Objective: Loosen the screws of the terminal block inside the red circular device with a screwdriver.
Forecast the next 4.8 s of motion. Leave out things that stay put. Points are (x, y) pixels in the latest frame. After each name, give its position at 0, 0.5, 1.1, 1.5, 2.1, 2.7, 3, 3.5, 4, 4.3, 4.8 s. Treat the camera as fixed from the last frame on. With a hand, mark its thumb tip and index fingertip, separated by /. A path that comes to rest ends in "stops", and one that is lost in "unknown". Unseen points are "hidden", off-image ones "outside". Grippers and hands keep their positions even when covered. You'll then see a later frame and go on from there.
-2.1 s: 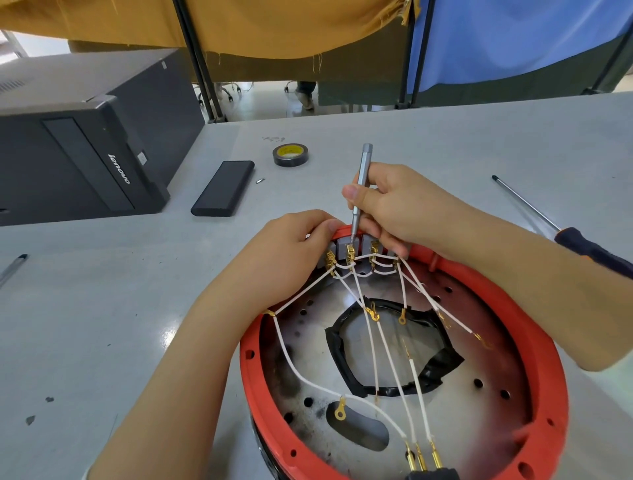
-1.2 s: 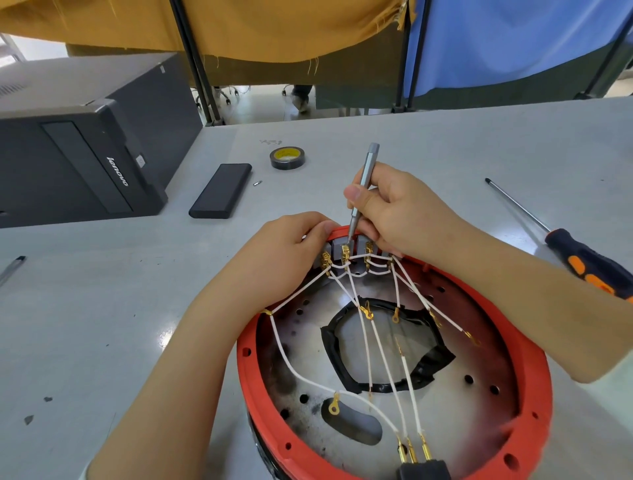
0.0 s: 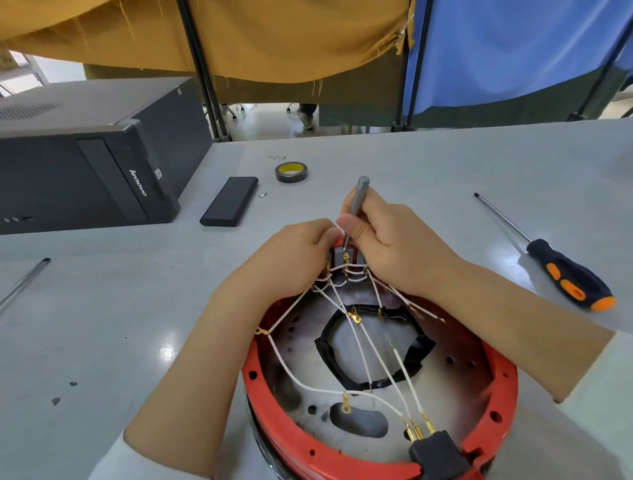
silver precision screwdriver: (354, 213) (350, 205) (350, 206) (354, 203) (354, 206) (369, 209) (369, 210) (359, 208) (365, 208) (365, 204) (357, 209)
left hand: (338, 221)/(335, 252) (334, 223)/(338, 249) (334, 225)/(338, 246) (336, 224)/(342, 250) (334, 226)/(343, 247) (335, 224)/(345, 243) (336, 225)/(345, 244) (336, 226)/(345, 246) (336, 226)/(346, 249) (336, 226)/(346, 246) (336, 227)/(339, 253)
right hand: (338, 214)/(341, 219) (331, 200)/(337, 211) (331, 198)/(340, 210) (336, 196)/(340, 206) (337, 194)/(343, 211) (353, 202)/(355, 214) (352, 203)/(354, 214) (343, 201)/(347, 219) (348, 202)/(351, 216) (350, 196)/(351, 211) (341, 202)/(345, 219)

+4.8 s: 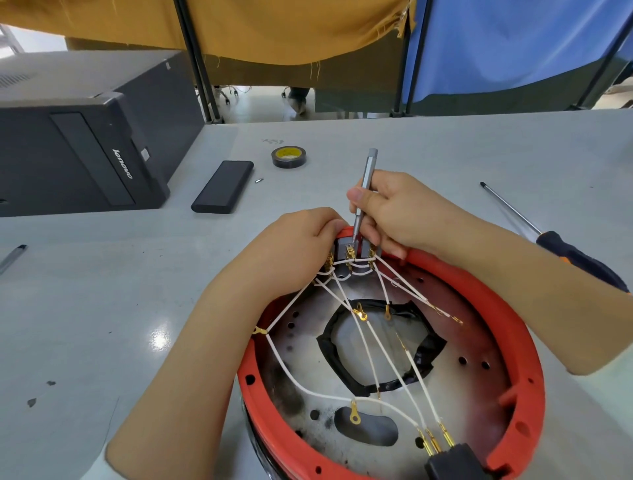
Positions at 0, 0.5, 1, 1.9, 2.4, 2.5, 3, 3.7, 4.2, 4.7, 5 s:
silver precision screwdriver: (363, 196) (370, 191) (366, 195) (372, 197) (363, 204) (363, 202) (351, 190) stops
red circular device with white wires: (389, 366) (387, 366) (388, 366) (380, 355) (381, 360) stops
left hand: (340, 215)/(344, 243) (340, 214)/(351, 237) (340, 214)/(349, 240) (322, 220)/(325, 235) (334, 212)/(323, 244) (333, 213)/(324, 244) (333, 214)/(334, 238) stops
right hand: (346, 187)/(350, 206) (355, 183)/(356, 201) (348, 185)/(352, 205) (352, 195)/(357, 209) (343, 207)/(346, 217) (342, 204)/(346, 214) (329, 183)/(337, 196) (325, 187)/(335, 205) (335, 189)/(341, 204) (335, 193)/(339, 204) (330, 184)/(336, 202)

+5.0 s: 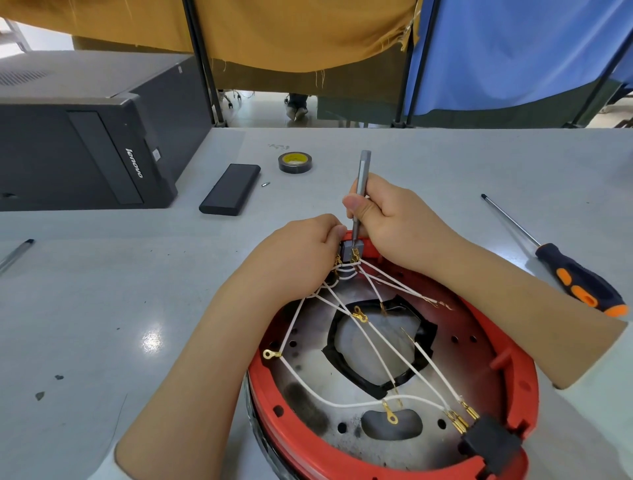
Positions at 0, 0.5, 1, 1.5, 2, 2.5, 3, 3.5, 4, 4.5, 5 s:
silver precision screwdriver: (360, 198) (372, 194) (360, 199) (361, 198) (367, 198) (361, 199) (368, 197) (377, 193) (363, 198) (365, 199) (351, 200)
right hand: (341, 191)/(347, 209) (355, 189)/(358, 206) (340, 186)/(345, 206) (342, 188)/(346, 207) (350, 189)/(353, 208) (341, 187)/(348, 207) (349, 192)/(356, 210) (358, 184)/(361, 205) (344, 186)/(351, 208) (348, 195)/(351, 214) (331, 188)/(342, 211)

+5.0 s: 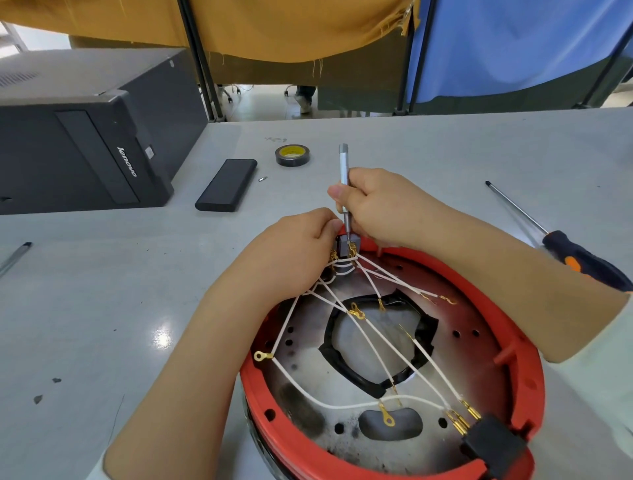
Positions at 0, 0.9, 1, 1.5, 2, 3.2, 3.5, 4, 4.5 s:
silver precision screwdriver: (346, 192) (384, 194) (384, 194) (385, 193) (369, 193) (378, 187) (372, 190) (369, 192) (366, 192)
right hand: (325, 180)/(338, 204) (365, 186)/(364, 206) (365, 187)/(363, 206) (366, 188)/(365, 209) (353, 184)/(354, 210) (361, 176)/(363, 201) (354, 182)/(356, 206) (350, 180)/(352, 206) (348, 187)/(349, 207)

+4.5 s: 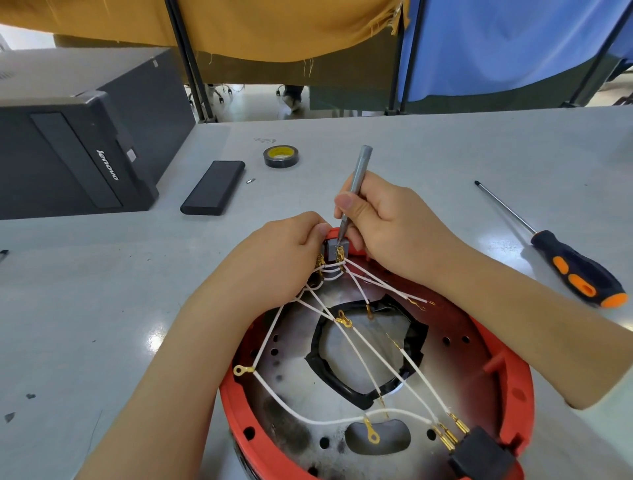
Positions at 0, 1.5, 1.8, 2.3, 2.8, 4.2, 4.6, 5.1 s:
silver precision screwdriver: (352, 195) (333, 192) (348, 188) (341, 192) (367, 176) (396, 195) (422, 194) (421, 192)
red circular device with white wires: (375, 369) (378, 369) (379, 369) (379, 370) (379, 370) (392, 357) (389, 358) (387, 367)
left hand: (325, 216)/(330, 243) (325, 217)/(325, 245) (325, 216)/(329, 240) (325, 217)/(332, 239) (326, 217)/(332, 240) (337, 216)/(352, 234) (363, 213)/(372, 225) (358, 221)/(366, 236)
right hand: (334, 190)/(335, 211) (315, 190)/(324, 214) (331, 185)/(335, 210) (321, 182)/(329, 209) (356, 160)/(353, 191) (366, 163)/(380, 198) (386, 151)/(418, 201) (372, 186)/(400, 205)

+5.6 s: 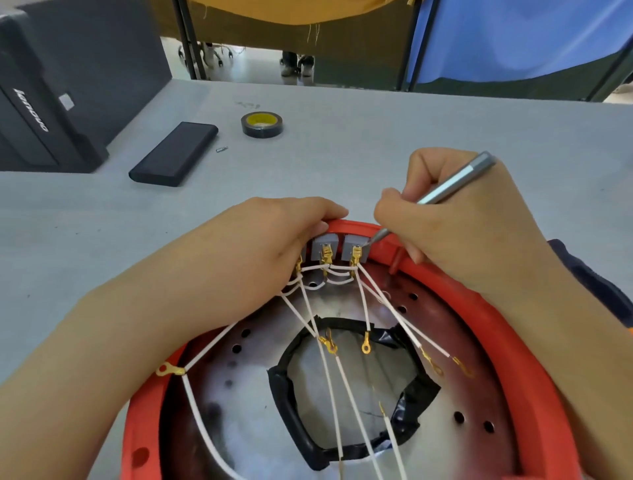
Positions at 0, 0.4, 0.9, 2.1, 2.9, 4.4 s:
silver precision screwdriver: (430, 199) (426, 198) (425, 196) (420, 194) (402, 193) (403, 196)
red circular device with white wires: (350, 408) (348, 408) (348, 408) (343, 412) (336, 410) (330, 412)
left hand: (325, 210)/(349, 205) (327, 205)/(351, 200) (327, 215)/(358, 216) (332, 217)/(362, 219) (328, 219)/(361, 225) (330, 217)/(364, 225)
right hand: (376, 194)/(420, 215) (361, 184)/(413, 214) (366, 183)/(417, 211) (376, 198)/(413, 209) (370, 202)/(412, 196) (366, 202)/(414, 198)

